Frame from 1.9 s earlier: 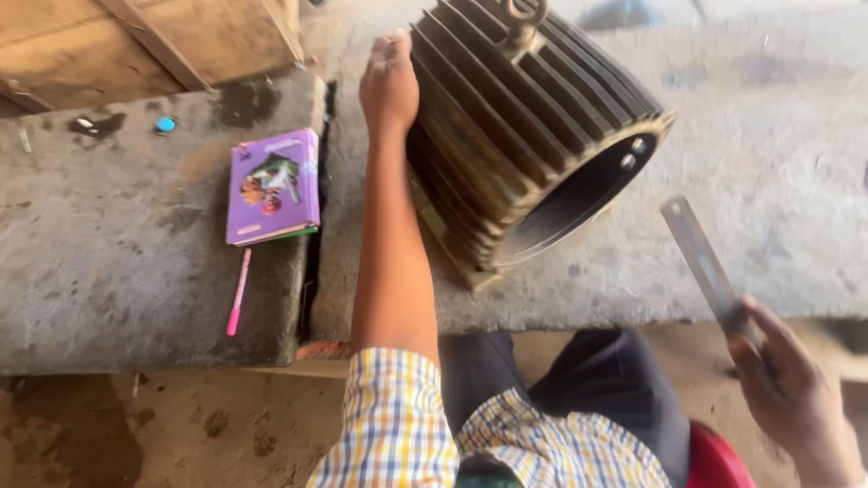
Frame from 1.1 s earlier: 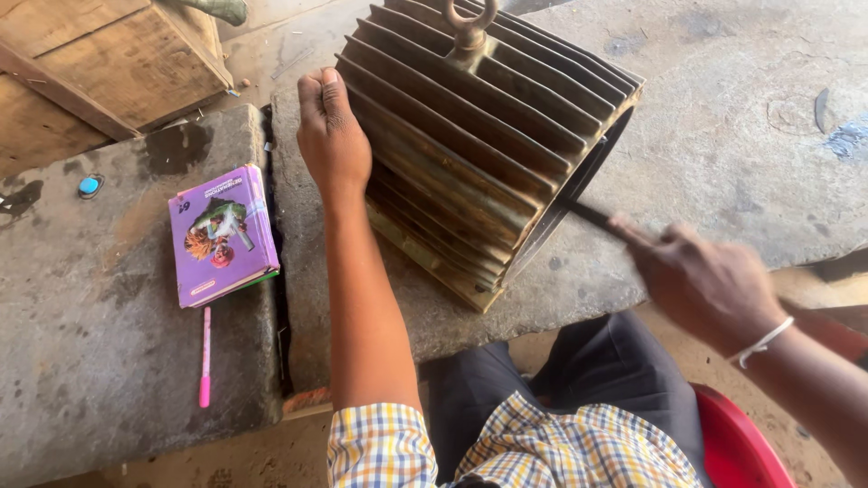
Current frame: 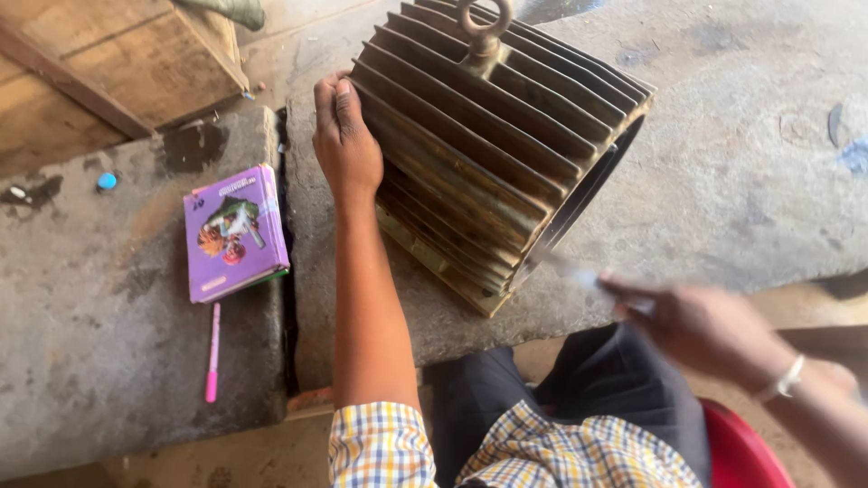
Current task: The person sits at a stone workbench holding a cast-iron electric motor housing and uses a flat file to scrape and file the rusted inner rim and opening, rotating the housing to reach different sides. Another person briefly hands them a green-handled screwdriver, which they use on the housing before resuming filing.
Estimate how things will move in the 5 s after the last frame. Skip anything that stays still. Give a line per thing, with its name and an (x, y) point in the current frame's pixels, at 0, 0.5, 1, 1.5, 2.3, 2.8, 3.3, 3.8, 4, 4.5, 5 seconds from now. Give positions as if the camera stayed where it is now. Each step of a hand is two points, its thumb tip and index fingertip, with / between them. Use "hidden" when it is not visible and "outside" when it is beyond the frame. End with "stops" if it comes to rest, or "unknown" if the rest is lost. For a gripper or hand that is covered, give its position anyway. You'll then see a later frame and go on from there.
long flat metal saw blade: (594, 282) (583, 301) (610, 287) (677, 266) (631, 313) (623, 319) (681, 232) (691, 241) (660, 254) (603, 249) (601, 264)
left hand: (338, 87)/(349, 76) (333, 94)/(344, 82) (331, 96)/(342, 82) (330, 96)/(344, 83) (339, 89)/(352, 76) (340, 87)/(354, 71) (334, 87)/(344, 70) (324, 94)/(335, 78) stops
right hand: (619, 312)/(599, 285) (594, 318)/(570, 287) (632, 320)/(618, 301) (693, 303)/(688, 258) (647, 354)/(635, 302) (651, 351)/(640, 318) (705, 272)/(697, 239) (711, 295)/(721, 249) (660, 296)/(669, 228) (601, 283)/(589, 238) (617, 292)/(602, 249)

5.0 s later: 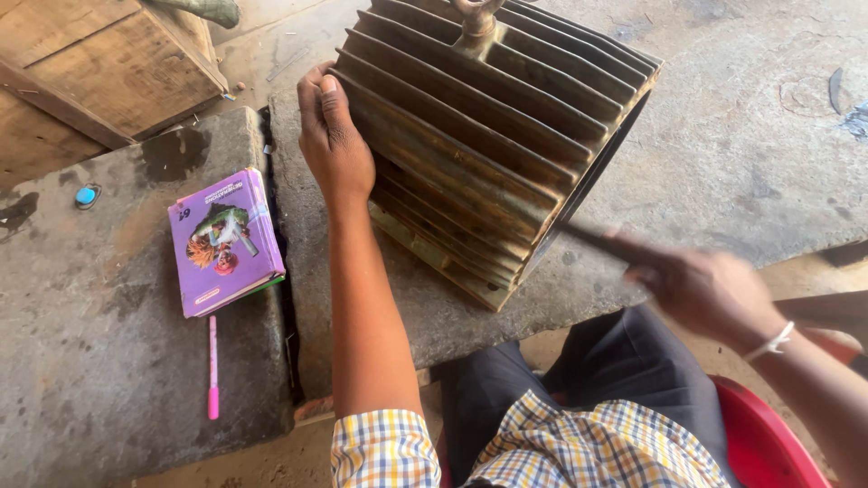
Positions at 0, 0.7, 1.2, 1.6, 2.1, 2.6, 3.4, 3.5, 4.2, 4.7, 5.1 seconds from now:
long flat metal saw blade: (610, 245) (624, 221) (608, 237) (628, 175) (585, 208) (553, 260) (548, 264) (547, 266) (550, 247) (583, 205) (585, 208)
left hand: (324, 82)/(334, 64) (328, 81)/(340, 64) (327, 83)/(337, 65) (324, 83)/(333, 64) (321, 80)/(331, 62) (316, 79)/(324, 61) (309, 85)/(318, 65) stops
right hand: (628, 272)/(611, 230) (632, 245)/(612, 207) (610, 273)/(595, 229) (662, 204)/(644, 157) (626, 232)/(596, 191) (572, 281)/(551, 245) (564, 285)/(551, 243) (570, 287)/(553, 247) (578, 270)/(559, 240) (609, 236)/(597, 193) (592, 224)/(599, 207)

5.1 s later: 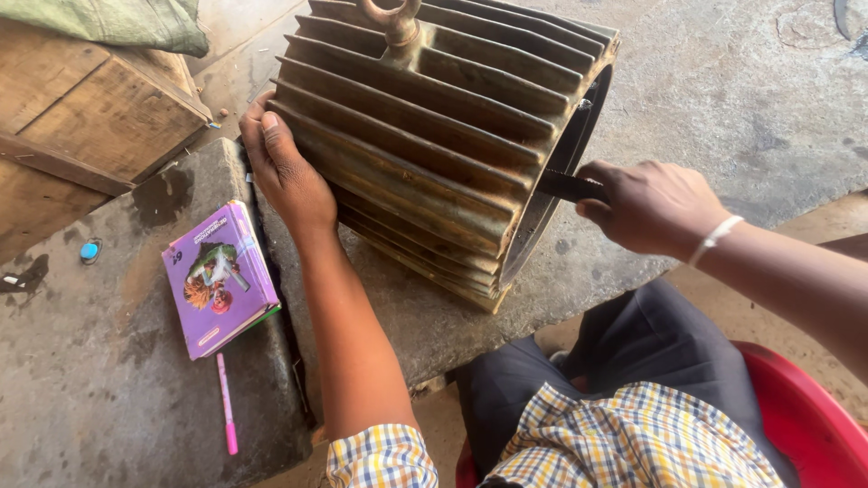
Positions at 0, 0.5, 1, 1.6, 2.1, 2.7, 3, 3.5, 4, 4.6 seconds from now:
long flat metal saw blade: (575, 188) (549, 232) (569, 170) (709, 179) (695, 179) (755, 223) (719, 236) (523, 245) (700, 240) (542, 226)
right hand: (584, 205)/(590, 184) (544, 247)/(544, 227) (586, 185)/(592, 152) (583, 184)/(586, 153) (578, 216)/(585, 210) (554, 227)/(534, 211) (560, 216)/(536, 185) (522, 258)/(497, 229) (573, 212)/(538, 173) (539, 245)/(514, 214)

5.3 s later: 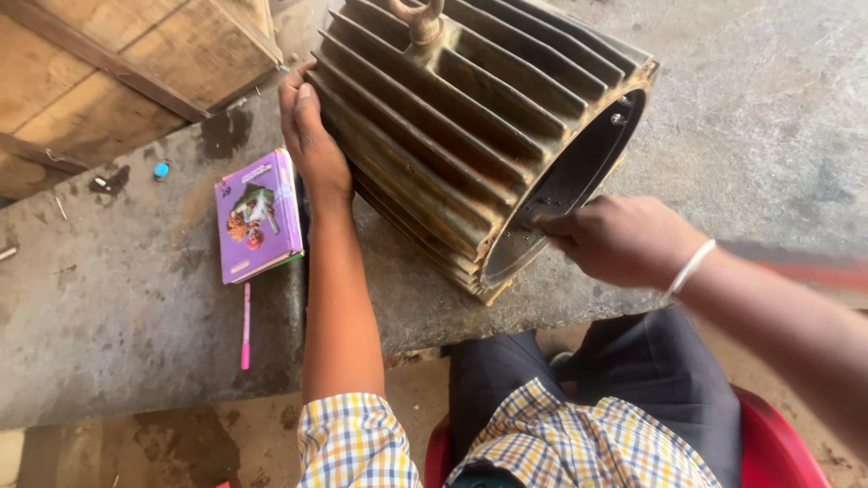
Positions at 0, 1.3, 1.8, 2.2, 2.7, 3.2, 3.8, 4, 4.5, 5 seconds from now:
long flat metal saw blade: (746, 258) (518, 248) outside outside outside outside outside outside outside outside
left hand: (300, 89)/(317, 64) (312, 73)/(322, 48) (315, 79)/(326, 54) (318, 80)/(328, 55) (316, 80)/(328, 55) (316, 80)/(327, 55) (318, 84)/(331, 61) (313, 76)/(324, 53) (315, 82)/(328, 60) (312, 83)/(325, 63)
right hand: (534, 242)/(510, 221) (532, 266)/(512, 237) (855, 126)/outside (864, 140)/outside outside outside outside outside outside outside

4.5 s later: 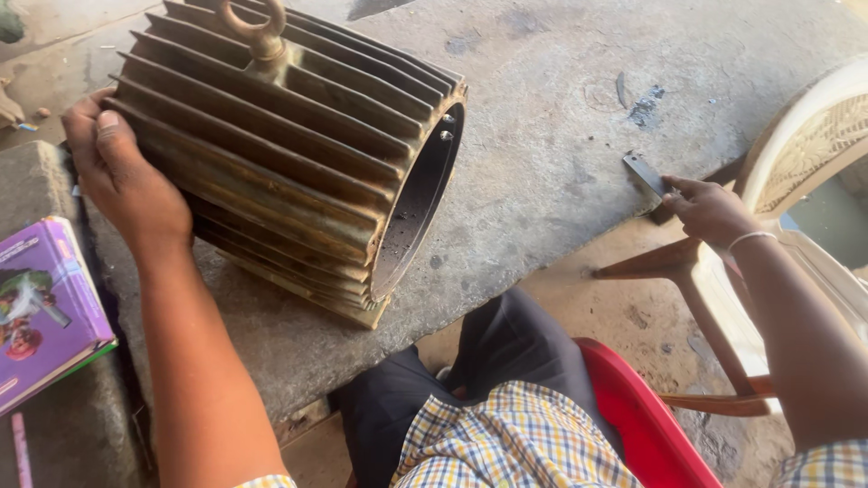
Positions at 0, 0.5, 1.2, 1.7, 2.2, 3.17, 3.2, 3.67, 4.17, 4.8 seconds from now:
long flat metal saw blade: (655, 182) (672, 168) (681, 220) (689, 220) (693, 223) (452, 190) (451, 188) (424, 233) (408, 268) (565, 214)
right hand: (667, 199)/(665, 179) (696, 175)/(700, 170) (680, 258)/(678, 217) (712, 244)/(688, 221) (745, 259)/(703, 234) (467, 205)/(448, 175) (466, 203)/(448, 172) (440, 246)/(418, 216) (417, 281)/(398, 258) (575, 236)/(573, 198)

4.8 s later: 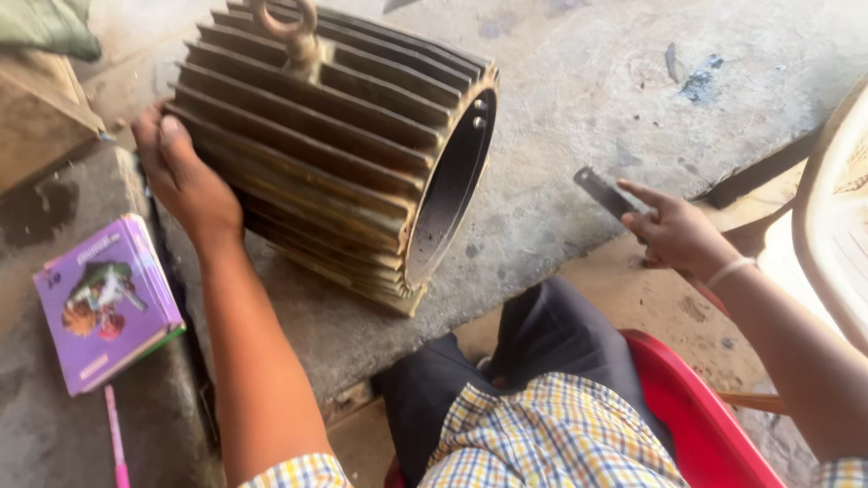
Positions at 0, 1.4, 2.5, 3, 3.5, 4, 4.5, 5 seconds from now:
long flat metal saw blade: (613, 201) (488, 207) (444, 243) (451, 261) (460, 263) (673, 198) (689, 224) (693, 218)
right hand: (624, 224)/(622, 184) (506, 227)/(502, 221) (459, 256)/(440, 221) (454, 275)/(435, 240) (479, 272)/(455, 248) (682, 224)/(686, 182) (707, 265)/(703, 217) (710, 264)/(701, 219)

